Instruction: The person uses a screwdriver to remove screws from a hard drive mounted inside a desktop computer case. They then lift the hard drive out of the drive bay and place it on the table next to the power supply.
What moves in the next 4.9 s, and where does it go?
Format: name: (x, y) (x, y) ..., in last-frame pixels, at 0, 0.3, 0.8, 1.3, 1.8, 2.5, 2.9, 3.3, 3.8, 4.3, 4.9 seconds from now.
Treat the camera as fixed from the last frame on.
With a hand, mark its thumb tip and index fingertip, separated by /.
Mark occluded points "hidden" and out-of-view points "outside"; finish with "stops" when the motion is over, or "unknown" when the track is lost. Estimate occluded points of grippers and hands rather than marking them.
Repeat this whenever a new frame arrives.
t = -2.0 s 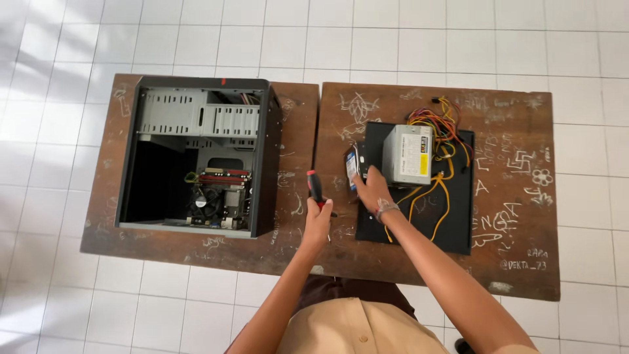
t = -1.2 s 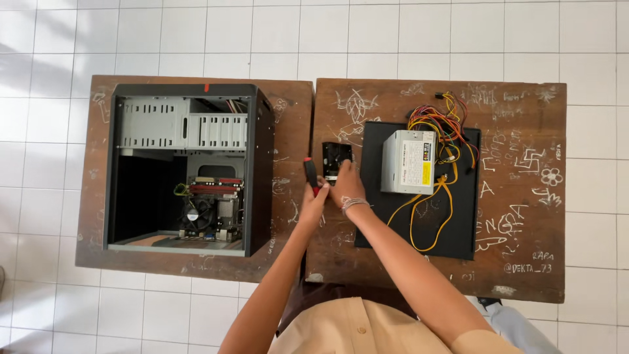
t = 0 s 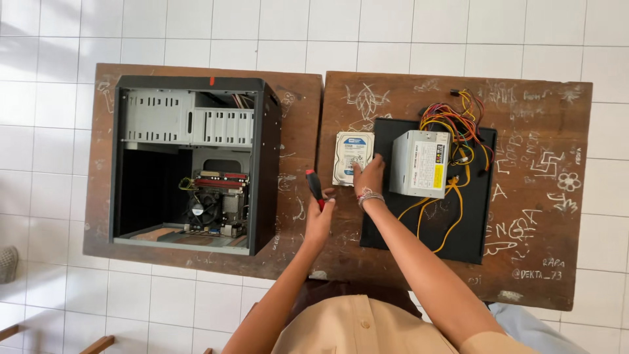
red and black screwdriver: (318, 196) (320, 200) (311, 215) (310, 205) (254, 213) (187, 207) (172, 191) (145, 130) (113, 66) (91, 71) (79, 69)
left hand: (332, 199)/(326, 199) (333, 204)/(328, 204) (323, 217)/(321, 218) (305, 222)/(314, 217) (215, 227)/(223, 214) (161, 203)/(169, 202) (132, 203)/(140, 193) (116, 183)/(116, 158) (115, 113)/(110, 94) (114, 112)/(114, 96) (122, 111)/(117, 92)
right hand: (355, 164)/(374, 155) (334, 179)/(364, 159) (342, 186)/(363, 162) (297, 211)/(300, 203) (248, 205)/(260, 202) (182, 207)/(189, 200) (170, 187)/(177, 186) (128, 127)/(154, 118) (99, 62)/(119, 58) (83, 71)/(96, 67) (69, 75)/(80, 63)

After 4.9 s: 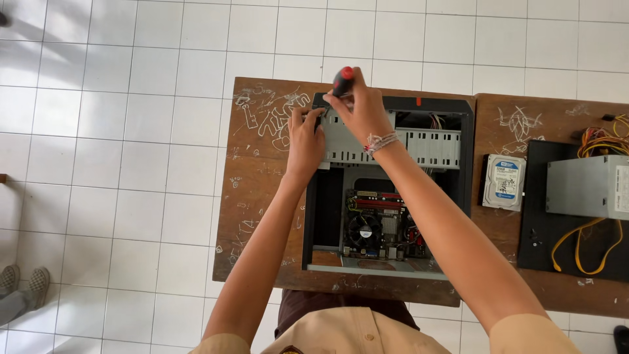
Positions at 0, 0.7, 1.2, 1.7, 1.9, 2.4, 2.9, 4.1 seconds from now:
red and black screwdriver: (339, 88) (335, 83) (327, 86) stops
left hand: (319, 130)/(322, 110) (326, 107)/(328, 108) (322, 103)/(327, 100) (326, 101)/(318, 94) (324, 102)/(321, 97) (319, 100)/(332, 83) (326, 99)/(323, 83) (326, 99)/(331, 86)
right hand: (325, 94)/(341, 83) (324, 88)/(332, 49) (316, 90)/(319, 75) (318, 91)/(312, 66) (317, 90)/(321, 73) (323, 88)/(322, 69) (331, 87)/(316, 52) (324, 92)/(314, 62)

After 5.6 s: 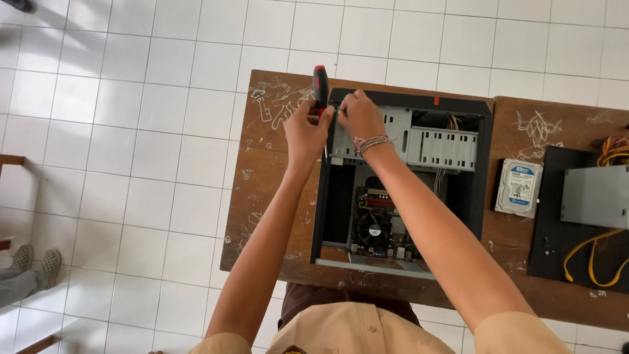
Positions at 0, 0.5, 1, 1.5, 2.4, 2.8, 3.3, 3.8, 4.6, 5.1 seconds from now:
red and black screwdriver: (321, 102) (321, 104) (321, 105) (324, 106) (324, 107) (322, 107) (347, 88) (353, 86) (351, 87) (347, 82)
left hand: (331, 108)/(321, 104) (329, 110)/(320, 106) (329, 112)/(321, 108) (332, 114)/(323, 107) (333, 116)/(324, 109) (330, 114)/(321, 108) (341, 111)/(347, 92) (351, 103)/(354, 93) (349, 103)/(351, 92) (347, 100)/(334, 97)
right hand: (341, 111)/(346, 111) (342, 112)/(347, 111) (339, 117)/(343, 116) (339, 115)/(343, 117) (338, 117)/(346, 115) (342, 116)/(350, 116) (336, 105)/(342, 75) (344, 97)/(353, 79) (344, 99)/(352, 76) (342, 85)/(343, 56)

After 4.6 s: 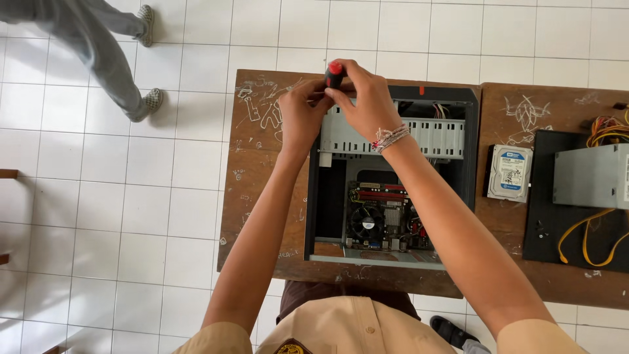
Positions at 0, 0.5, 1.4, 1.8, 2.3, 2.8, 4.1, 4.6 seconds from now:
red and black screwdriver: (333, 80) (329, 74) (332, 71) (334, 70) (328, 79) (327, 82) (330, 79) (322, 71)
left hand: (332, 95)/(334, 84) (331, 93)/(317, 90) (335, 90)/(335, 83) (326, 96)/(331, 85) (337, 171)/(334, 168) (356, 168)/(322, 172) (320, 96)/(327, 93) (314, 97)/(325, 85)
right hand: (326, 91)/(332, 68) (324, 78)/(321, 48) (327, 77)/(321, 50) (320, 71)/(332, 56) (323, 80)/(316, 53) (322, 89)/(317, 57) (328, 84)/(316, 55) (323, 73)/(313, 39)

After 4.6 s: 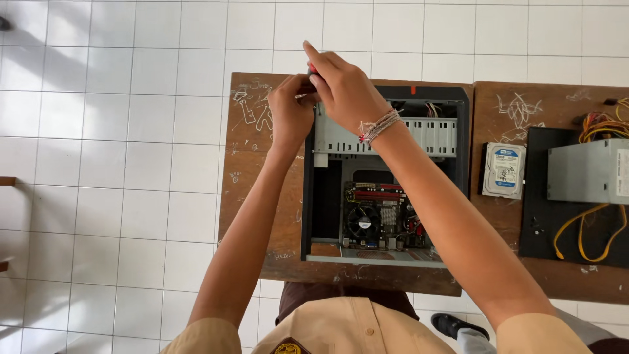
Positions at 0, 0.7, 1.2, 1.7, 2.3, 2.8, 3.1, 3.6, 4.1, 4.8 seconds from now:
red and black screwdriver: (313, 74) (328, 72) (319, 76) (323, 86) (328, 83) (297, 78) (285, 84) (287, 91) (288, 95) (294, 98)
left hand: (308, 99)/(318, 88) (322, 99)/(329, 82) (325, 95)/(320, 80) (324, 101)/(323, 94) (324, 104)/(331, 88) (318, 85)/(297, 83) (299, 87)/(286, 87) (299, 95)/(289, 94) (300, 98)/(291, 97) (305, 102)/(295, 99)
right hand: (315, 76)/(304, 42) (309, 68)/(335, 67) (314, 80)/(310, 69) (316, 90)/(308, 74) (327, 92)/(316, 61) (331, 89)/(332, 87) (321, 118)/(322, 113) (322, 113)/(324, 114) stops

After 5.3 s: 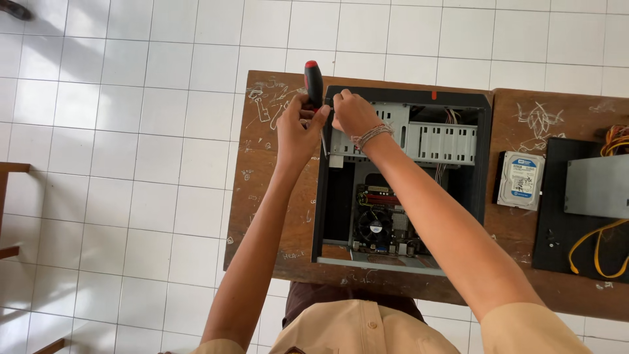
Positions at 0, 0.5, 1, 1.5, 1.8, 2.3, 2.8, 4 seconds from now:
red and black screwdriver: (316, 99) (336, 179) (337, 179) (334, 179) (336, 180) (352, 110) (353, 78) (351, 77)
left hand: (327, 104)/(318, 102) (349, 176)/(344, 180) (344, 180)/(343, 182) (341, 181)/(343, 184) (344, 183)/(343, 186) (359, 133)/(358, 122) (341, 106)/(346, 98) (344, 103)/(341, 101)
right hand: (339, 113)/(342, 108) (340, 112)/(343, 109) (338, 110)/(338, 107) (340, 112)/(344, 111) (341, 110)/(344, 112) (340, 119)/(345, 107) (339, 83)/(350, 75) (333, 78)/(344, 57)

